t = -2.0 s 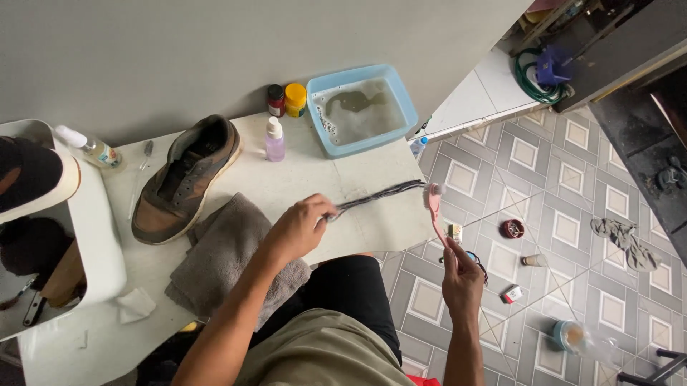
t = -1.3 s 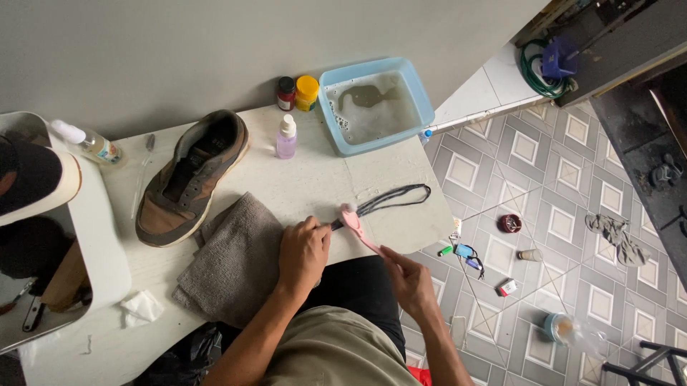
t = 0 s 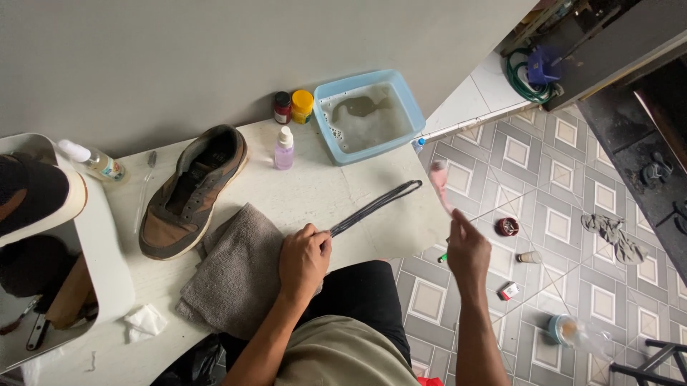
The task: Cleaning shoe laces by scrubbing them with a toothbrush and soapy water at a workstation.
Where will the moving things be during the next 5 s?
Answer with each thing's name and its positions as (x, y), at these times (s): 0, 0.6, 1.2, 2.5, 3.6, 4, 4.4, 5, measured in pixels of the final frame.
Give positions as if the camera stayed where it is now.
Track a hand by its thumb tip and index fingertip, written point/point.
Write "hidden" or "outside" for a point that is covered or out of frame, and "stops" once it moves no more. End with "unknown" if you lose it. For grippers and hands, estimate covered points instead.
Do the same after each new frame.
pink long-handled brush: (443, 195) (383, 215) (372, 226) (425, 201) (373, 231) (417, 206) (446, 199) (416, 203)
right hand: (454, 224)/(453, 212) (408, 242)/(403, 230) (394, 247)/(393, 239) (440, 232)/(440, 222) (400, 259)/(396, 246) (433, 237)/(432, 225) (448, 229)/(449, 225) (421, 238)/(419, 222)

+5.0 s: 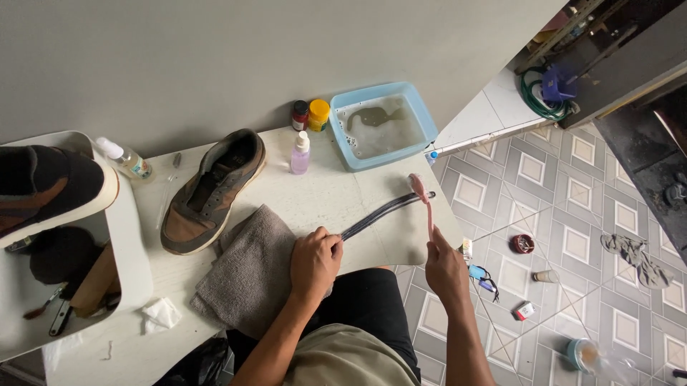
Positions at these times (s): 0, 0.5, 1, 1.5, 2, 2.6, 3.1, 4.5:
pink long-handled brush: (428, 210) (412, 215) (458, 205) (468, 210) (477, 212) (407, 220) (418, 227) (447, 172)
right hand: (433, 245)/(431, 230) (425, 250)/(421, 240) (465, 236)/(466, 228) (473, 238)/(477, 232) (484, 235)/(484, 232) (424, 250)/(423, 248) (438, 255)/(437, 252) (429, 207)/(429, 191)

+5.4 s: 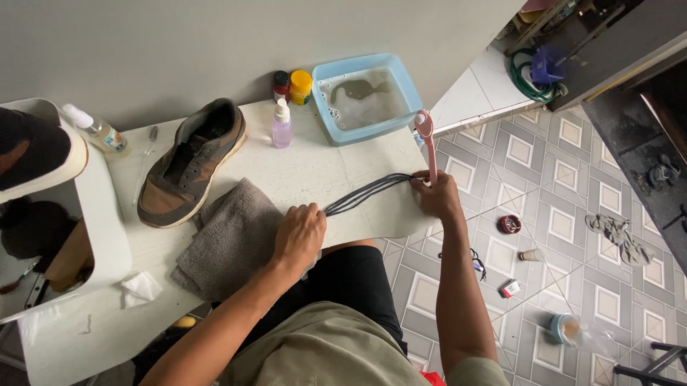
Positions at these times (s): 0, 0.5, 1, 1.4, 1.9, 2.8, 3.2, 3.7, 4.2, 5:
pink long-handled brush: (432, 152) (422, 154) (431, 155) (431, 149) (420, 203) (375, 98) (395, 114) (418, 200) (440, 195) (360, 210)
dark shoelace: (368, 190) (369, 189) (376, 203) (373, 200) (363, 204) (364, 201) (364, 201) (361, 193) (363, 187) (365, 182)
left hand: (317, 221)/(314, 225) (318, 215)/(314, 221) (321, 220)/(311, 232) (327, 212)/(325, 202) (321, 221)/(320, 214) (318, 220)/(320, 217) (318, 217)/(319, 215) stops
right hand: (411, 183)/(412, 177) (414, 179)/(413, 175) (435, 185)/(433, 193) (435, 168)/(428, 174) (433, 224)/(433, 217) (393, 114)/(390, 112) (410, 139)/(407, 126) (427, 216)/(427, 207) (447, 211)/(448, 203) (378, 226)/(377, 219)

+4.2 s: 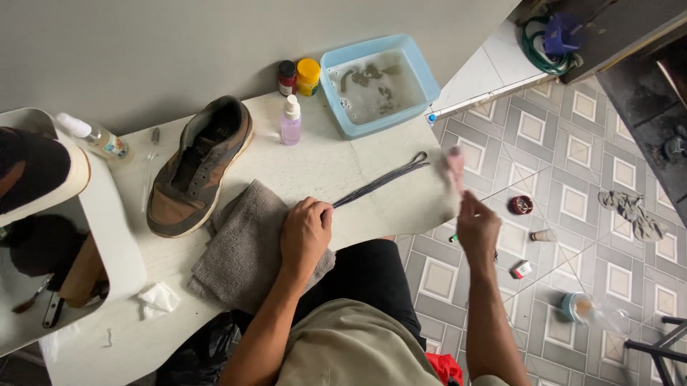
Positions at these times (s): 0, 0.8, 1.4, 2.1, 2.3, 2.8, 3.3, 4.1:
pink long-handled brush: (458, 184) (375, 204) (445, 171) (377, 198) (424, 179) (435, 179) (426, 170) (440, 118)
right hand: (466, 201)/(467, 192) (395, 221)/(393, 213) (452, 192)/(451, 184) (398, 220)/(392, 206) (436, 198)/(429, 187) (443, 197)/(441, 187) (434, 190)/(430, 178) (443, 156)/(448, 129)

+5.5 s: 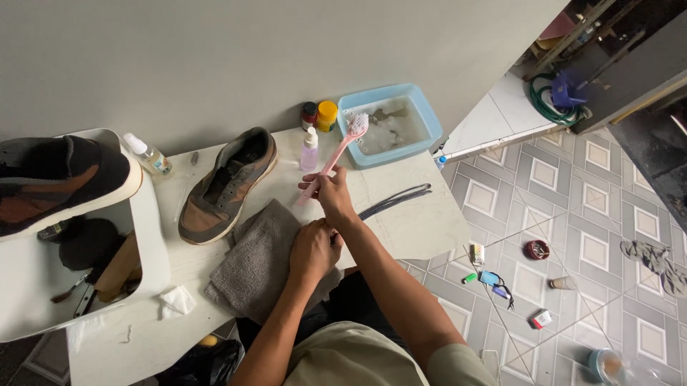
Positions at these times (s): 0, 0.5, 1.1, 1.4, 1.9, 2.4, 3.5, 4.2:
dark shoelace: (391, 200) (394, 197) (368, 210) (314, 241) (292, 208) (305, 185) (299, 190) (299, 189)
grey towel: (258, 261) (258, 261) (258, 261) (258, 261) (273, 284) (286, 264) (319, 258) (455, 197)
left hand: (334, 235)/(334, 242) (341, 230)/(340, 231) (357, 238)/(336, 196) (330, 241)/(337, 250) (294, 217)/(280, 218) (297, 194)/(289, 194) (288, 195)/(289, 183) (285, 190)/(287, 183)
right hand: (322, 175)/(329, 166) (353, 225)/(344, 184) (377, 205)/(367, 199) (318, 233)/(301, 226) (266, 289)/(266, 243) (261, 315)/(263, 246) (317, 277)/(308, 249) (475, 185)/(475, 187)

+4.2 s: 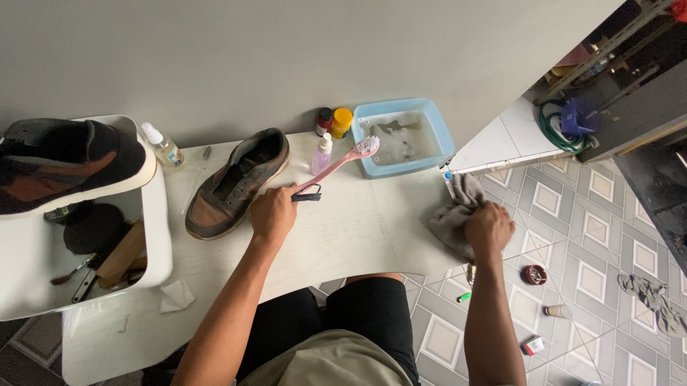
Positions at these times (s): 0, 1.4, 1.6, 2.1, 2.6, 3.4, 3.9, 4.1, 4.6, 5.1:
dark shoelace: (307, 195) (387, 268) (417, 260) (424, 257) (454, 206) (394, 138) (412, 108) (425, 116) (394, 145) (403, 130)
grey towel: (459, 217) (323, 308) (336, 307) (336, 300) (331, 260) (322, 256) stops
left hand: (293, 195)/(295, 188) (359, 303)/(356, 273) (351, 343)/(347, 289) (331, 304)/(336, 286) (308, 250)/(301, 261) outside/(363, 371) (344, 212)/(344, 208) stops
right hand: (480, 207)/(480, 209) (409, 261)/(398, 254) (445, 252)/(434, 249) (454, 249)/(444, 246) (495, 197)/(482, 198) (383, 163)/(391, 137) (425, 87)/(413, 91) (435, 76)/(427, 68) (393, 135)/(395, 138) (413, 89)/(412, 86)

